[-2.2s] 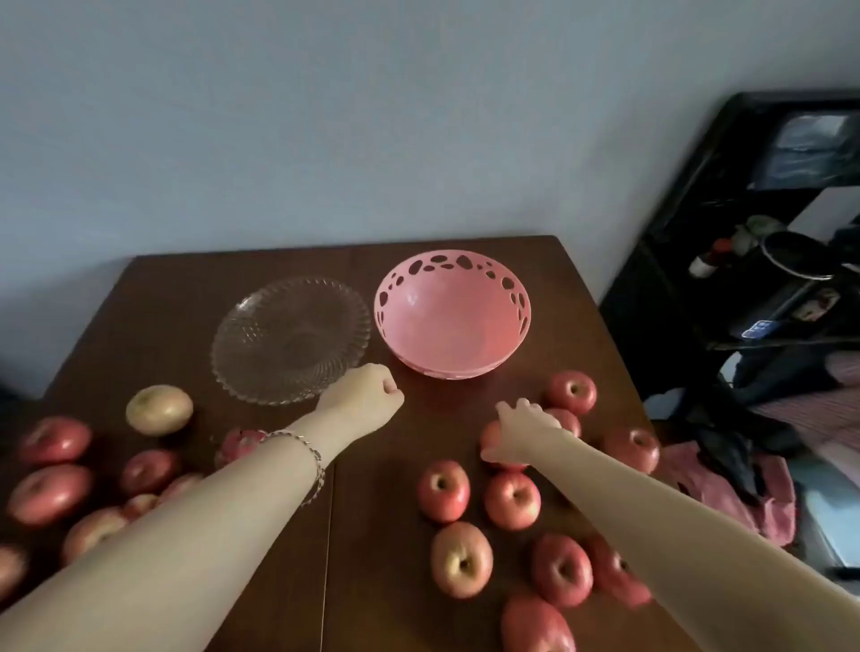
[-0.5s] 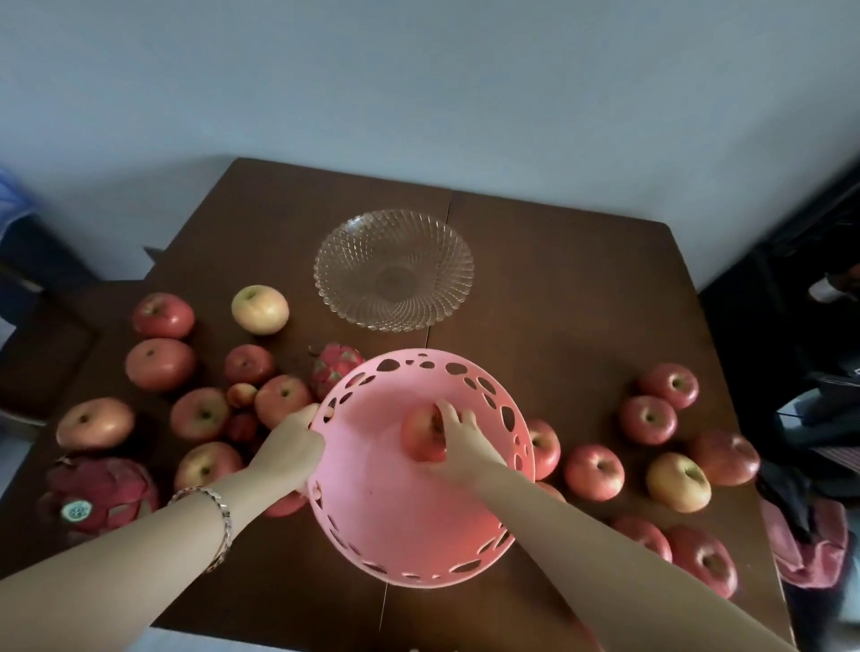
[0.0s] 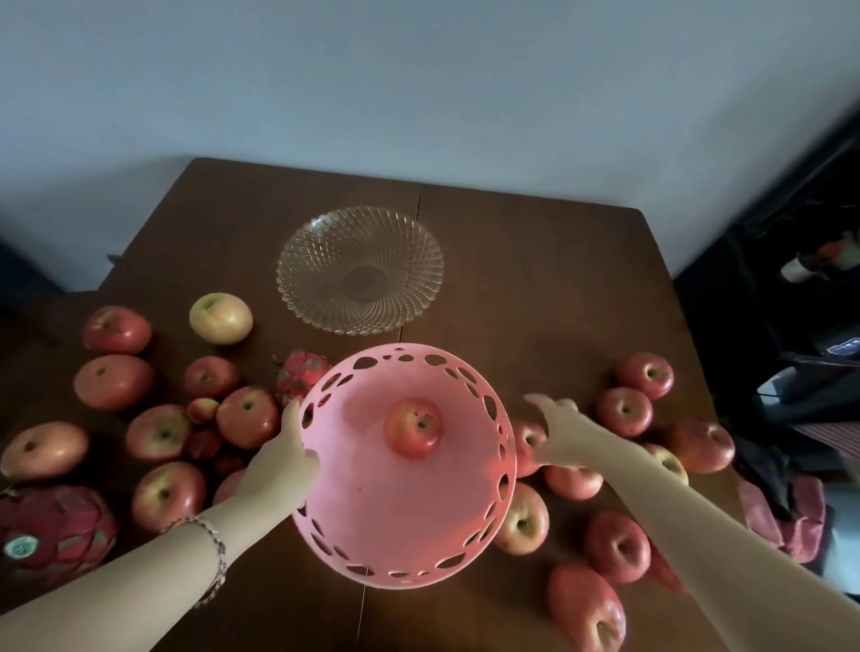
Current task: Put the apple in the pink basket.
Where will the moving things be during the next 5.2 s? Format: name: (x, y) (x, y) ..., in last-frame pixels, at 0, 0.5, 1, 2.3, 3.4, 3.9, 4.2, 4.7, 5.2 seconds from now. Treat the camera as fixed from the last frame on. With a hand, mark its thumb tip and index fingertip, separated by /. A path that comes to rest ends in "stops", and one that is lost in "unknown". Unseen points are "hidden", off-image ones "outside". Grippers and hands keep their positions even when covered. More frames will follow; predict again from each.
pink plastic basket: (403, 465) (425, 457) (440, 445) (481, 465) stops
red apple: (525, 448) (549, 367) (381, 430) hidden (463, 433) stops
red apple: (574, 475) (574, 475) (574, 475) (567, 470) (424, 467) (429, 462) (429, 461) (438, 465) (466, 504)
yellow-red apple: (519, 519) (519, 519) (519, 519) (519, 519) (536, 530) (620, 465) (474, 478) (484, 474) (578, 567)
left hand: (304, 453)/(298, 394) (314, 436)/(319, 390) (336, 460)/(338, 388) (464, 424)/(480, 364) (428, 459)/(390, 425) (429, 475)/(402, 422) (429, 483)/(402, 428) (433, 481)/(441, 436) (424, 460)/(427, 414)
right hand: (532, 461)/(525, 399) (528, 398)/(552, 328) (386, 462)/(384, 391) (575, 502)/(538, 437) (505, 556)/(520, 481) (538, 474)/(556, 390) (443, 510)/(453, 438) (434, 486)/(463, 437) (618, 547)/(568, 496)

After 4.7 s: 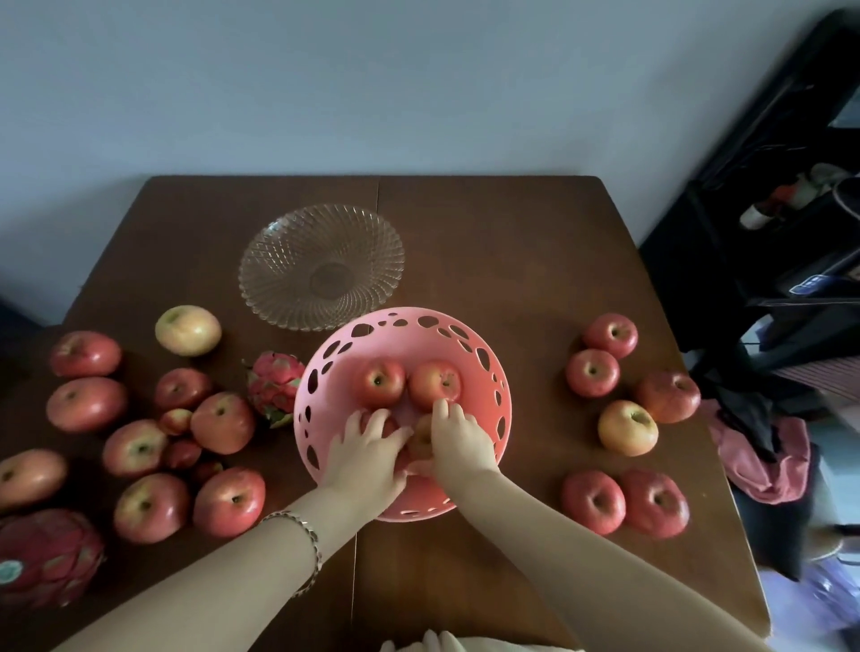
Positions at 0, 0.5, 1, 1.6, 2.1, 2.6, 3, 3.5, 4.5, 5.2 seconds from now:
red apple: (378, 434) (382, 442) (406, 469) stops
yellow-red apple: (425, 438) (468, 496) stops
red apple: (593, 500) (594, 510) (552, 411) (359, 428) (379, 432) (373, 431) (372, 431) (363, 428) stops
large red apple: (568, 571) (568, 571) (568, 571) (568, 571) (568, 571) (590, 545) (444, 467) (415, 490) (416, 478) (415, 478)
large dark red apple: (653, 503) (653, 503) (653, 503) (653, 503) (653, 503) (653, 503) (653, 503) (653, 503) (625, 467) (472, 485)
left hand: (408, 461)/(413, 418) (397, 442)/(397, 398) (312, 431)/(310, 417) (347, 453)/(348, 442) (408, 450)/(402, 393) (386, 458)/(381, 396) (386, 462)/(382, 395) (433, 491)/(435, 444) (445, 504)/(430, 441) (440, 506)/(427, 439)
right hand: (410, 466)/(435, 416) (592, 502)/(544, 461) (524, 440)/(540, 383) (330, 449)/(365, 409) (539, 443)/(554, 463) (555, 559)/(575, 503) (427, 513)/(430, 427) (416, 504)/(421, 440) (595, 490)/(616, 433) (446, 503)/(451, 436)

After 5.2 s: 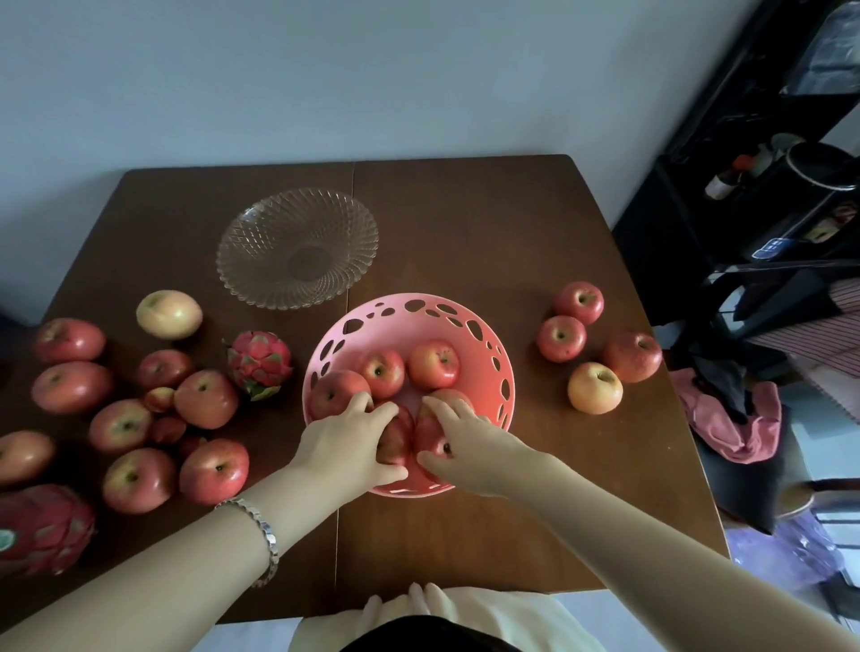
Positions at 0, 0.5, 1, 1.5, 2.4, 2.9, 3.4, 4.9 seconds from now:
large red apple: (387, 436) (371, 454) stops
large dark red apple: (435, 434) (435, 455) (438, 446) stops
yellow apple: (594, 387) (594, 387) (589, 381) (556, 364) (485, 406) stops
red apple: (560, 337) (560, 337) (560, 337) (560, 337) (560, 337) (557, 338) (506, 314) (481, 370)
red apple: (579, 302) (579, 302) (579, 302) (579, 302) (579, 302) (579, 302) (579, 302) (558, 297)
left hand: (409, 459)/(398, 400) (449, 408)/(439, 389) (453, 432)/(446, 409) (453, 430)/(448, 410) (493, 393)/(484, 364) (491, 403)/(474, 379) (490, 403)/(469, 378) (473, 359)/(460, 351)
right hand: (414, 455)/(421, 397) (413, 466)/(423, 399) (571, 395)/(574, 359) (533, 388)/(552, 337) (488, 436)/(465, 343) (562, 341)/(537, 298) (494, 336)/(497, 283) (544, 321)/(559, 277)

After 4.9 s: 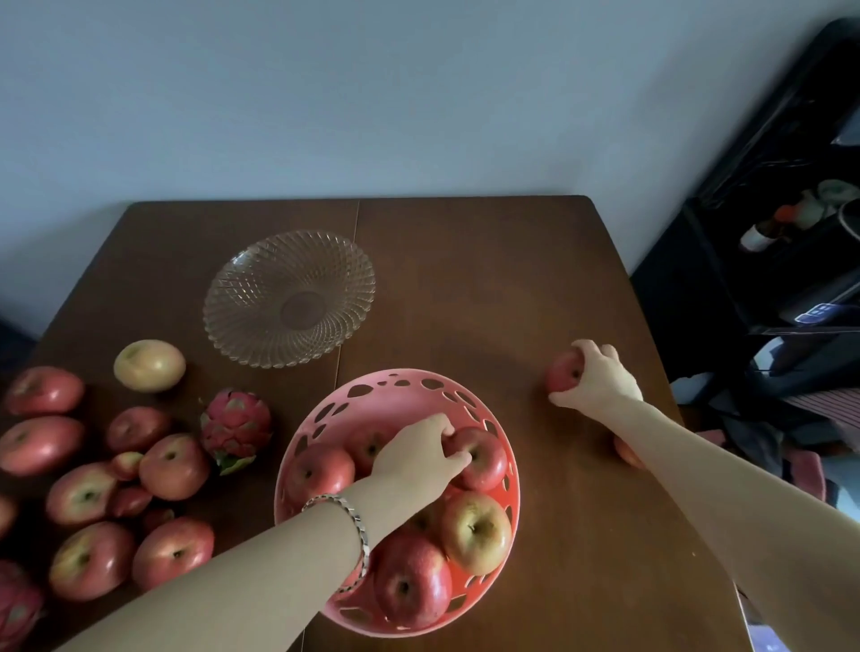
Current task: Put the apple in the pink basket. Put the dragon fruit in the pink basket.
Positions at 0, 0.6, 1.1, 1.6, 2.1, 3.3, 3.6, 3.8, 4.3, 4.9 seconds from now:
pink plastic basket: (396, 501) (396, 501) (396, 501) (396, 501) (396, 501) (411, 492) (427, 465) stops
red apple: (568, 372) (501, 434) (429, 411) (378, 405) (374, 408) (400, 369) stops
dark red apple: (630, 450) (605, 422) (587, 402) (432, 408) (420, 403) (460, 383) stops
small dragon fruit: (235, 428) (235, 428) (235, 428) (235, 428) (235, 428) (235, 428) (235, 428) (235, 428) (241, 418) (429, 401)
left hand: (466, 447)/(453, 432) (516, 423)/(504, 391) (433, 392)/(423, 373) (376, 394)/(361, 376) (381, 434)/(370, 362) (314, 426)/(319, 449) (321, 405)/(335, 424) (282, 422)/(250, 373) (272, 435)/(242, 395) (391, 454)/(386, 374)
right hand: (552, 396)/(571, 344) (583, 455)/(587, 369) (562, 425)/(590, 373) (422, 427)/(415, 365) (392, 418)/(409, 365) (458, 418)/(488, 408) (470, 398)/(504, 399) (460, 394)/(501, 352) (393, 452)/(392, 407) (386, 429)/(418, 361)

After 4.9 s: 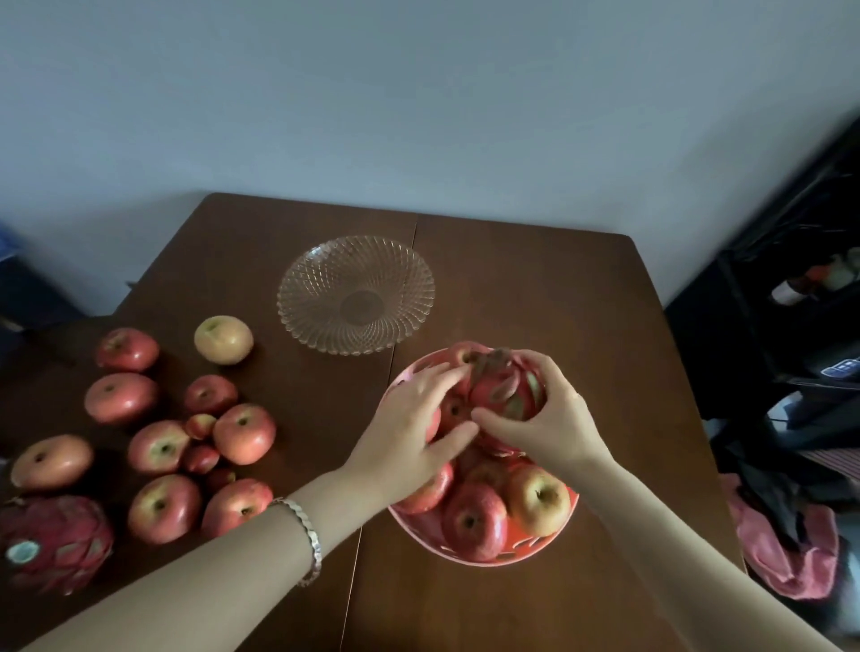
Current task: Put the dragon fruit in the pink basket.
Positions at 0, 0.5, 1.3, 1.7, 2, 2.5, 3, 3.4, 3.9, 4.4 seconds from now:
small dragon fruit: (505, 394) (471, 424) (489, 434) stops
small yellow-red plum: (200, 426) (200, 426) (200, 426) hidden hidden hidden (228, 403) (265, 398) (389, 408) (526, 420)
small red plum: (200, 458) (200, 458) (200, 458) (200, 458) (200, 458) (206, 444) (212, 428) (282, 384) (341, 404) hidden
small dark red plum: (222, 479) (222, 479) (222, 479) (222, 479) (222, 479) (222, 479) (222, 479) (239, 446) (267, 395) (457, 453)
left hand: (481, 431)/(473, 364) (444, 479)/(419, 396) (149, 463)/(150, 466) (131, 444)/(149, 422) (143, 442)/(166, 424) (142, 450)/(168, 430) (162, 461)/(177, 448) (217, 482)/(243, 473) (280, 398)/(282, 380) (473, 467)/(471, 426)
right hand: (473, 411)/(502, 357) (444, 445)/(465, 378) (278, 444)/(276, 432) (203, 458)/(182, 419) (199, 463)/(188, 430) (197, 457)/(204, 442) (180, 442)/(213, 424) (287, 365)/(268, 378) (330, 394)/(347, 365) (501, 418)/(517, 405)

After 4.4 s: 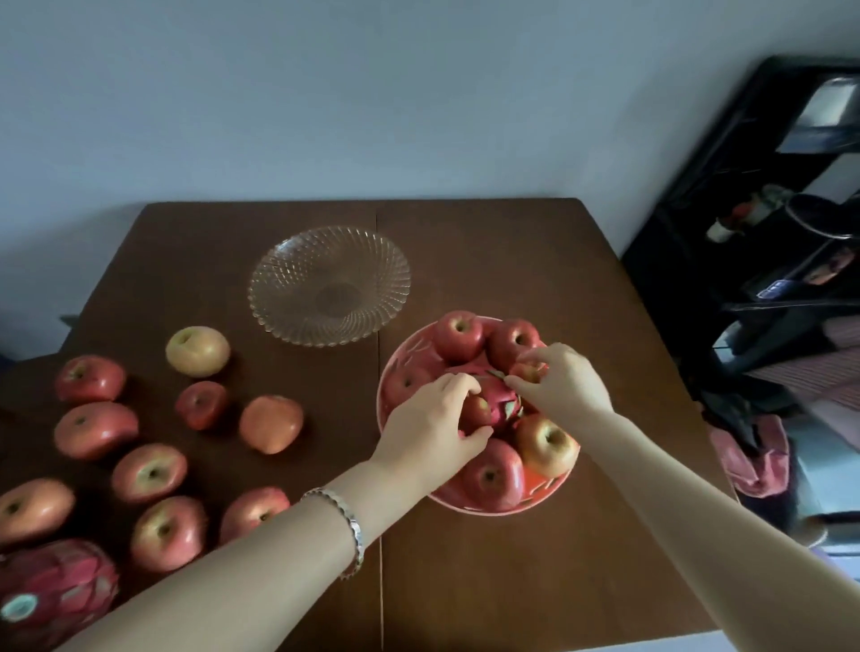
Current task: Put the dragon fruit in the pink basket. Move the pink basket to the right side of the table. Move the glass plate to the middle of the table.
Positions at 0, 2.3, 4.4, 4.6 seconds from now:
pink plastic basket: (478, 417) (499, 308) (503, 264) (503, 264)
clear glass plate: (329, 285) (329, 285) (446, 446) (447, 444)
small yellow-red plum: (528, 371) (523, 231) stops
small dark red plum: (473, 411) (516, 261) stops
left hand: (493, 420)/(483, 382) (424, 247)/(431, 284) unknown
right hand: (506, 373)/(516, 360) (545, 247)/(548, 269) (505, 436)/(506, 411) (509, 441)/(510, 425)

